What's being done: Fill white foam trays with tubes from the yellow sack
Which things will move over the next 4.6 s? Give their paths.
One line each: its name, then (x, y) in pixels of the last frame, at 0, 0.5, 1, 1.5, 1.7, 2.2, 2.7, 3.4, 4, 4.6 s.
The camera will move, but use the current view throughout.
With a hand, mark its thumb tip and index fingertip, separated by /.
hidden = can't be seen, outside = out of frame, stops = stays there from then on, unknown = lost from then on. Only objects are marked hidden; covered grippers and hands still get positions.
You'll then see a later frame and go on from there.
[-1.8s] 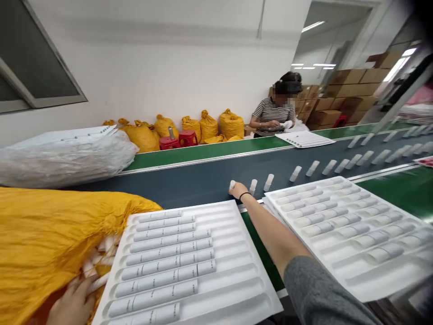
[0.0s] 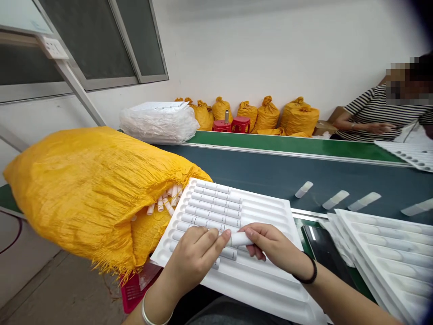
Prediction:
white tube: hidden (223, 239) (292, 185) (336, 191) stops
white tube: hidden hidden hidden (152, 222) (136, 216) (163, 241) (204, 226) (219, 236) (225, 247) (294, 187)
white printed cap: (241, 238) (236, 237) (297, 179) (345, 186) stops
white printed cap: hidden hidden hidden (246, 225) (247, 224) (244, 227) (236, 233) (237, 229) (238, 242) (299, 182)
left hand: (218, 246)/(230, 233) (226, 259)/(235, 235) (158, 204)/(153, 202) (152, 219)/(149, 219) (144, 221)/(138, 218) (171, 241)/(169, 231) (201, 228)/(190, 209) (219, 247)/(221, 235) (226, 264)/(227, 247) (139, 217)/(140, 212)
right hand: (243, 229)/(236, 241) (242, 255)/(232, 244) (287, 188)/(292, 189) (263, 215)/(261, 221) (253, 226)/(249, 225) (249, 231)/(244, 224) (243, 233)/(235, 227) (244, 231)/(236, 225) (239, 251)/(229, 238) (290, 192)/(293, 195)

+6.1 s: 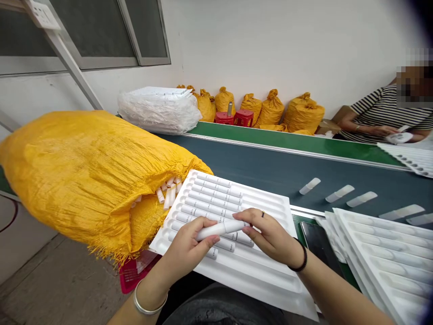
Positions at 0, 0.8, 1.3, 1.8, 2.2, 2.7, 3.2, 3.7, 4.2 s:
white tube: hidden (227, 207) (288, 182) (302, 180) stops
white tube: hidden hidden hidden hidden (140, 194) (197, 215) (232, 226) (224, 218) (242, 187)
white printed cap: hidden (242, 208) (294, 176) (309, 174) stops
white printed cap: hidden hidden (235, 192) (235, 192) (235, 192) (230, 206) (238, 227) (240, 219) (255, 192)
left hand: (217, 237)/(218, 229) (206, 229)/(204, 206) (140, 185)/(121, 186) unknown
right hand: (245, 228)/(233, 217) (247, 216)/(246, 210) (283, 189)/(288, 189) (274, 208)/(274, 202) (237, 187)/(232, 184) (234, 207)/(227, 198) (243, 234)/(229, 224) (244, 223)/(237, 213) (256, 198)/(256, 192)

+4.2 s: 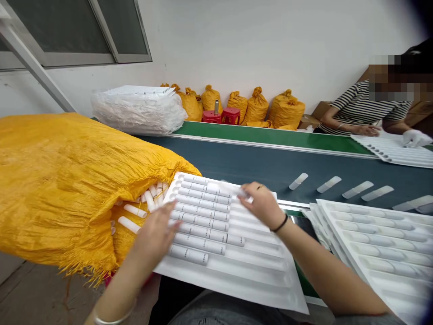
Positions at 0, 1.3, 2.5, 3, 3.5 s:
white tube: (229, 188) (331, 187) stops
white tube: hidden (204, 236) (252, 195) (297, 181) (297, 181)
white printed cap: (242, 192) (306, 179) stops
white printed cap: (235, 240) (234, 228) (258, 196) (303, 175) (303, 175)
left hand: (174, 226)/(174, 207) (206, 237)/(202, 229) (163, 217)/(162, 204) unknown
right hand: (243, 197)/(243, 192) (245, 234)/(231, 220) (252, 196)/(247, 189) (264, 181)/(268, 183) (234, 194)/(232, 191)

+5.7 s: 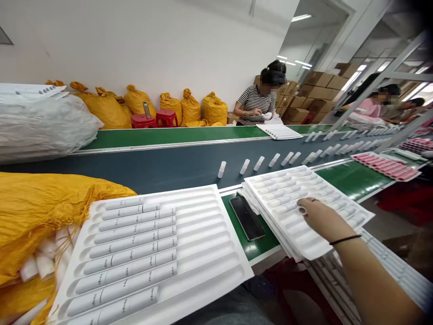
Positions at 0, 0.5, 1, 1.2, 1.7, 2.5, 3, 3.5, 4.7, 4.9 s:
white tube: hidden hidden outside outside hidden hidden (187, 184) (201, 186) stops
white printed cap: hidden (166, 214) (168, 213) (148, 260) (104, 294) hidden (197, 182) (203, 180) stops
right hand: (310, 210)/(299, 206) (215, 234)/(210, 225) (175, 215)/(171, 211) (170, 246)/(162, 240) (168, 256)/(149, 252) (164, 273)/(144, 260) (202, 179)/(204, 175) (198, 189)/(200, 193) (148, 256)/(146, 260) (151, 274)/(138, 262)

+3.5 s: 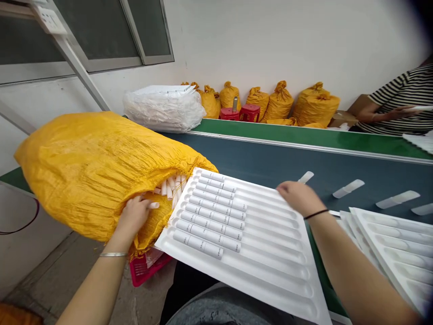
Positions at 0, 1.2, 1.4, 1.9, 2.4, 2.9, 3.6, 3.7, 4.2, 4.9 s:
white tube: (153, 206) (213, 238) (209, 241) (287, 176) (306, 186) stops
white tube: hidden hidden hidden hidden (158, 208) (183, 222) (197, 226) (198, 227) (210, 232) (205, 230)
white printed cap: hidden (229, 244) (231, 239) (294, 172) (313, 180) stops
white printed cap: hidden hidden hidden (229, 189) (229, 189) (232, 185) (232, 223) (233, 223) (226, 225) (224, 224)
left hand: (154, 204)/(154, 204) (215, 239)/(219, 228) (216, 239)/(217, 228) (160, 195)/(161, 193) (156, 209)/(154, 203) (176, 228)/(181, 216) (202, 237)/(194, 223) (207, 238)/(199, 224) (205, 248)/(213, 223) (208, 241)/(205, 210)
right hand: (279, 189)/(279, 194) (239, 221)/(231, 222) (240, 235)/(230, 220) (283, 180)/(286, 177) (279, 189)/(283, 194) (238, 190)/(236, 186) (241, 227)/(231, 216) (242, 229)/(231, 217) (231, 220)/(226, 226) (229, 237)/(220, 214)

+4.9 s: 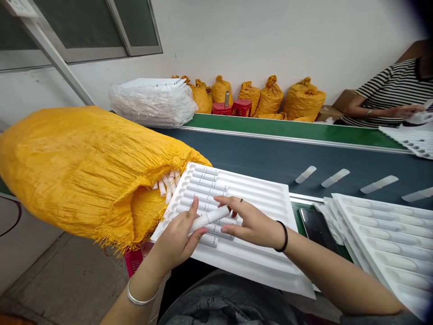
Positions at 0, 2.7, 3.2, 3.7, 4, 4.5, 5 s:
white tube: (200, 221) hidden (324, 181) stops
white tube: hidden hidden hidden (140, 187) (177, 218) (227, 233) (226, 235)
white printed cap: (218, 214) hidden (333, 175) stops
white printed cap: hidden hidden hidden (231, 207) (235, 205) (251, 235) (245, 233)

